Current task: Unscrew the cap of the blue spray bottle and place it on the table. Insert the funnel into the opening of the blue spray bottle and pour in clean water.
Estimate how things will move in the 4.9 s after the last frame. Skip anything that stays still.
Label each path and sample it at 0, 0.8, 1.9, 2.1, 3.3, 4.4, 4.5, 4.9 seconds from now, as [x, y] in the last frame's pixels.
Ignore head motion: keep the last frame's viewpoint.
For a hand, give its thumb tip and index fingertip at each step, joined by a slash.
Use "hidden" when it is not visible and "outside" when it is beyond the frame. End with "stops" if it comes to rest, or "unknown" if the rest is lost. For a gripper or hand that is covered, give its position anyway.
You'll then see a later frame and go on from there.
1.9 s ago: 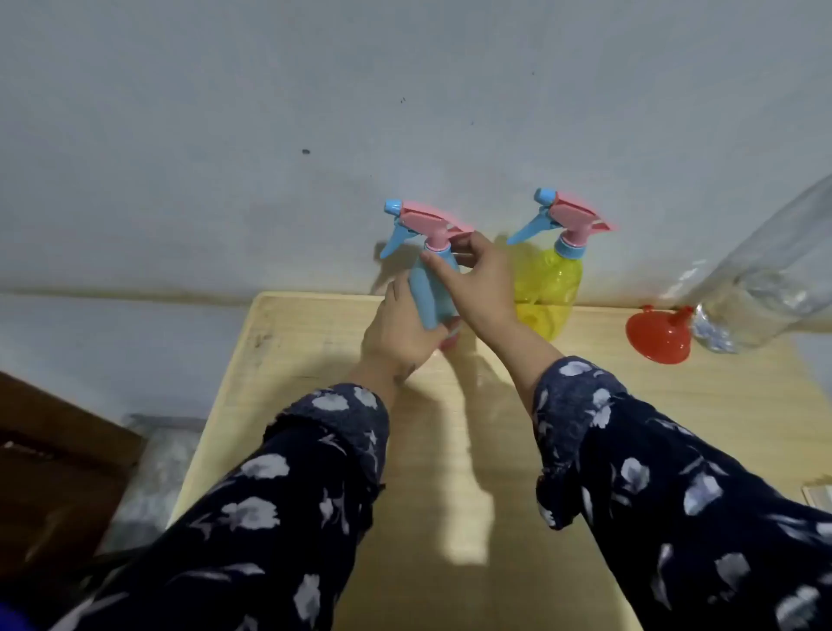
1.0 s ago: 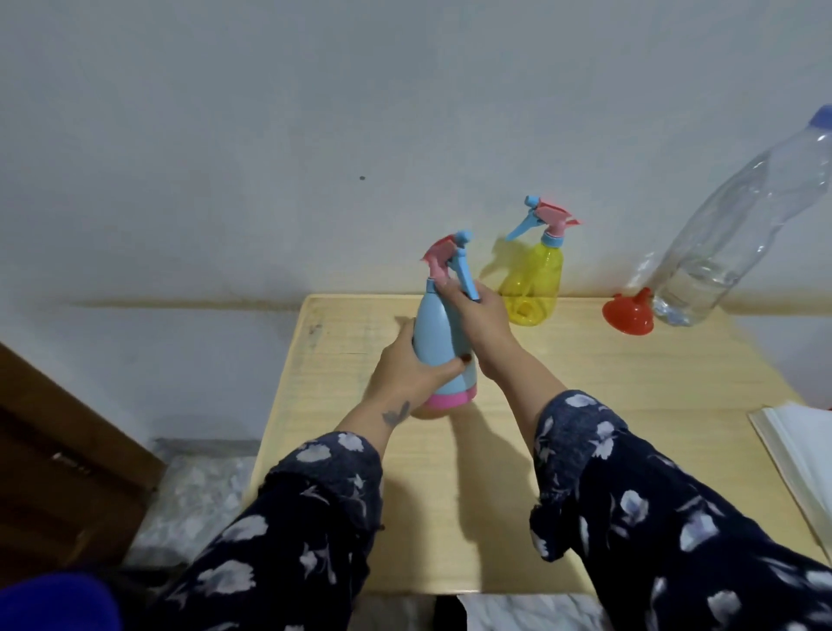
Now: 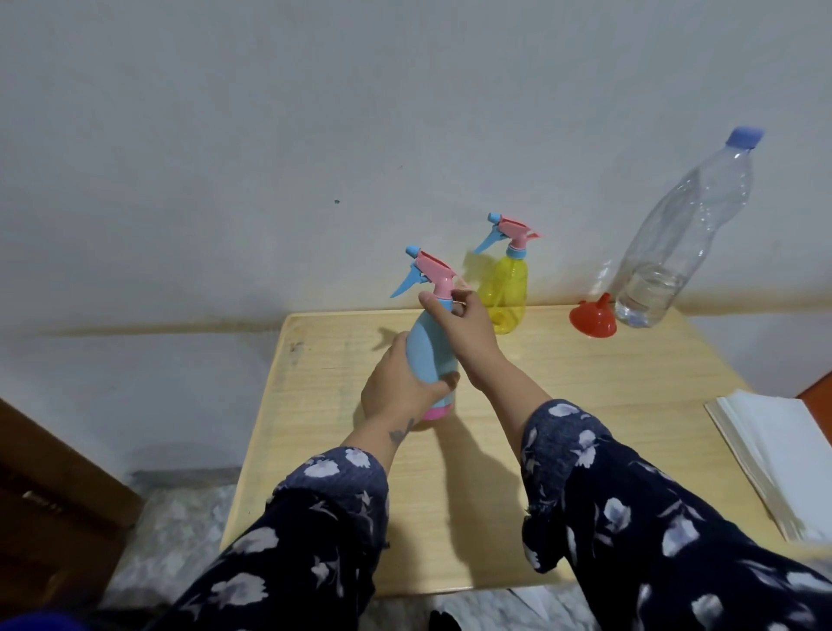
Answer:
blue spray bottle with pink base: [432, 359] [430, 372] [442, 402] [443, 407] [449, 407] [444, 409] [443, 410] [452, 416]
pink and blue spray nozzle: [433, 271] [490, 258] [533, 416] [523, 419] stops
red funnel: [594, 316] [594, 316] [594, 316] [594, 316] [578, 310] [434, 346] [432, 346] [442, 349]
left hand: [455, 375]/[419, 341] [456, 392]/[423, 338] [469, 424]/[422, 370] [470, 430]/[422, 374] [471, 427]/[419, 375] [466, 429]/[418, 377] [466, 427]/[415, 377] [370, 367]/[393, 334]
right hand: [423, 291]/[438, 296] [471, 262]/[481, 270] [531, 429]/[559, 428] [553, 412]/[572, 396] [565, 319]/[589, 300] [407, 368]/[430, 311] [403, 362]/[430, 311] [491, 306]/[494, 288]

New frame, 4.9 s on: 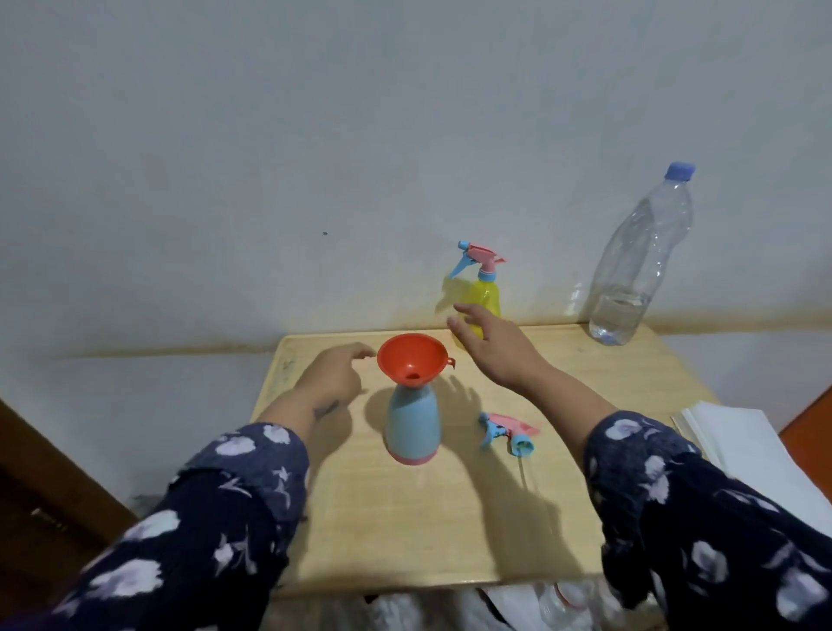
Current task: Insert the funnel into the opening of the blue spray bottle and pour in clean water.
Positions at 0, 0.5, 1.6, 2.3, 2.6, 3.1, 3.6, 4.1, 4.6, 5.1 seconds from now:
clear plastic water bottle: [641, 260] [641, 260] [636, 255] [666, 356] [671, 365] [697, 378] [690, 379] [685, 376] stops
blue bottle cap: [680, 170] [680, 170] [676, 168] [729, 246] [738, 259] [787, 267] [791, 261] [802, 234] [732, 450] [713, 512]
left hand: [347, 378]/[370, 350] [538, 305]/[539, 289] [639, 303]/[605, 279] [661, 424]/[616, 380] [674, 426]/[612, 374] [773, 331]/[684, 275] [755, 336]/[680, 281] [748, 338]/[678, 280] stops
right hand: [446, 320]/[454, 305] [594, 318]/[599, 305] [627, 290]/[651, 266] [647, 411]/[683, 368] [661, 413]/[681, 374] [727, 236]/[780, 261] [705, 251]/[788, 273] [763, 246]/[717, 224] [701, 457]/[703, 440] [676, 491]/[686, 442]

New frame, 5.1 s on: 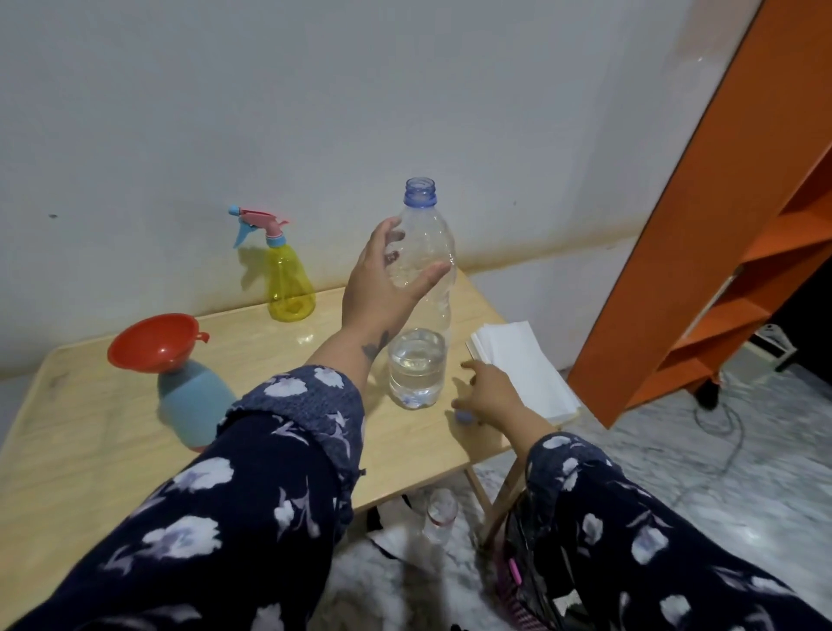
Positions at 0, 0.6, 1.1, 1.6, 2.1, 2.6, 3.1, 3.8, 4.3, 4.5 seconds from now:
clear plastic water bottle: [420, 299] [406, 293] [365, 309] [327, 365] [306, 419] [302, 418] [304, 416] [303, 408] [303, 401] [302, 401]
left hand: [447, 263]/[402, 219] [431, 257]/[383, 214] [296, 313]/[276, 299] [192, 400]/[148, 384] [196, 393]/[165, 369] stops
right hand: [452, 405]/[464, 362] [376, 329]/[448, 253] [344, 331]/[344, 214] [301, 381]/[246, 259] [264, 428]/[202, 305] [250, 434]/[180, 309] [256, 434]/[181, 316] [254, 425]/[180, 307] stops

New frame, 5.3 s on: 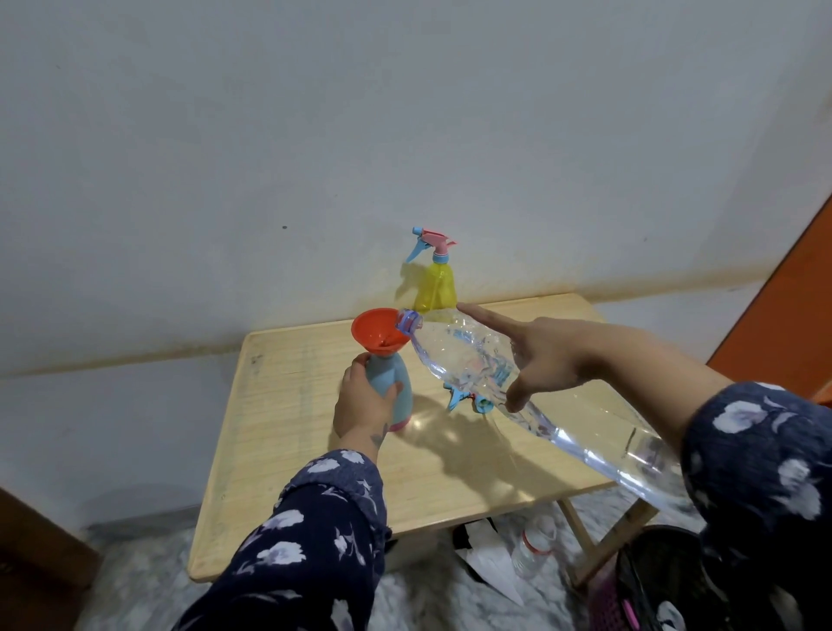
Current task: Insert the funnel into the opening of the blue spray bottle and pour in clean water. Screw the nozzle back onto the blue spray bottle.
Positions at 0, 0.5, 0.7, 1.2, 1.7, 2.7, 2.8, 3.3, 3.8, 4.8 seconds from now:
pink and blue spray nozzle: [469, 394] [469, 394] [469, 394] [469, 394] [469, 394] [469, 394] [469, 394] [469, 394] [469, 394] [463, 215]
red funnel: [381, 330] [381, 330] [381, 330] [381, 330] [381, 330] [401, 299] [426, 301] [488, 338] stops
clear plastic water bottle: [533, 394] [555, 326] [575, 298] [580, 279] stops
left hand: [398, 378]/[370, 356] [399, 379]/[367, 358] [396, 381]/[364, 362] [394, 384]/[362, 362] [397, 384]/[362, 361] [401, 384]/[371, 356] [401, 385]/[372, 356] [400, 391]/[371, 357] [403, 390]/[369, 355] [427, 389]/[401, 340]
right hand: [506, 404]/[455, 302] [534, 338]/[569, 237] [555, 310]/[617, 233] [556, 294]/[624, 244] [553, 301]/[619, 257] [393, 318]/[435, 302] [421, 310]/[461, 299] [487, 337]/[498, 343] [481, 362]/[506, 362] [448, 221]/[477, 222]

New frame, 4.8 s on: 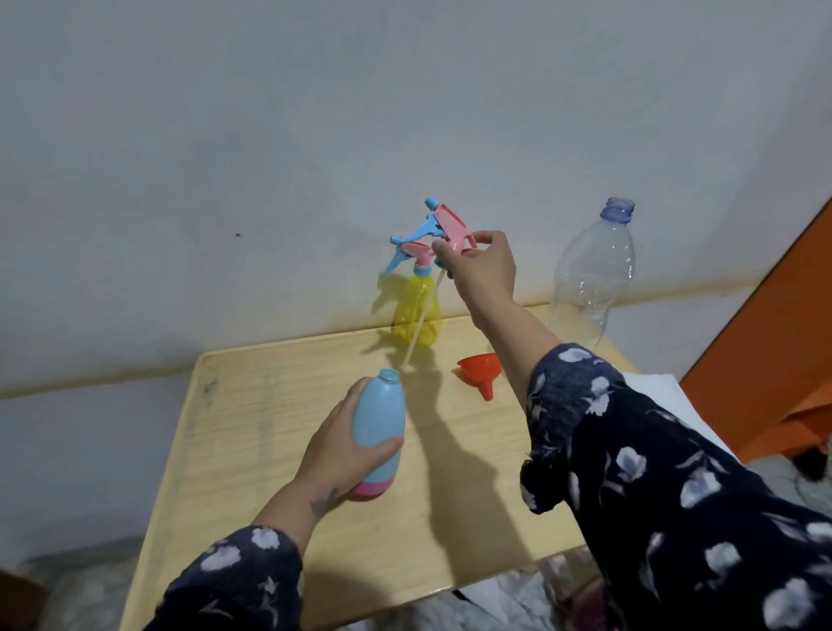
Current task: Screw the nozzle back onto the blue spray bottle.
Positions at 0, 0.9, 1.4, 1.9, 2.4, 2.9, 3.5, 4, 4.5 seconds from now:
blue spray bottle with pink base: [378, 431] [400, 379] [401, 386] [396, 389] [388, 390] [370, 405] [388, 438] outside outside
pink and blue spray nozzle: [450, 229] [404, 277] [410, 289] [407, 298] [395, 300] [382, 310] [411, 346] [521, 500] [567, 564]
left hand: [406, 440]/[376, 376] [425, 381]/[399, 332] [426, 388]/[398, 335] [426, 392]/[393, 337] [415, 392]/[383, 343] [404, 429]/[362, 363] [421, 467]/[357, 413] [348, 541]/[350, 520] [352, 580]/[353, 554]
right hand: [432, 237]/[466, 238] [404, 307]/[416, 274] [396, 314]/[399, 261] [390, 324]/[394, 277] [374, 320]/[380, 277] [369, 339]/[367, 286] [381, 338]/[439, 292] [492, 477]/[486, 480] [527, 537]/[518, 537]

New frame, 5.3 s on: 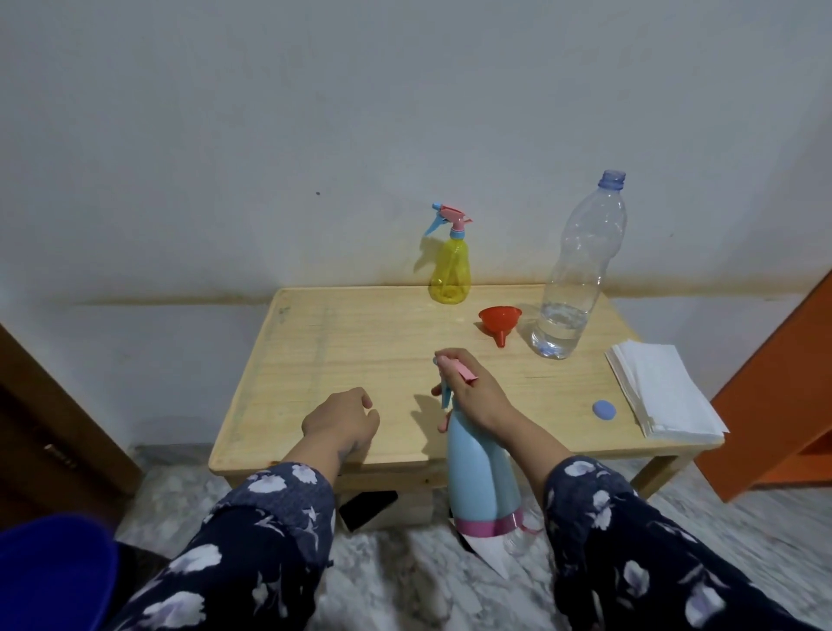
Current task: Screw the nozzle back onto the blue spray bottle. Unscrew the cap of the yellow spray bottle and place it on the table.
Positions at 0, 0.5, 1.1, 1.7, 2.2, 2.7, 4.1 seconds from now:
blue spray bottle with pink base: [480, 472] [389, 329] [378, 283] stops
pink and blue spray nozzle: [462, 371] [382, 246] [367, 223] [376, 229] stops
yellow spray bottle: [451, 271] [451, 271] [451, 271] [451, 271] [451, 271] [450, 270] [409, 330]
left hand: [370, 403]/[369, 400] [404, 368]/[388, 324] [394, 304]/[368, 291] [392, 293]/[370, 277] [428, 308]/[417, 296] [456, 279]/[435, 260] [423, 335]/[396, 305]
right hand: [437, 359]/[433, 359] [368, 239]/[376, 223] [368, 288]/[389, 268] [387, 284]/[393, 263] [455, 273]/[459, 265] [446, 238]/[455, 235] [407, 277]/[432, 281]

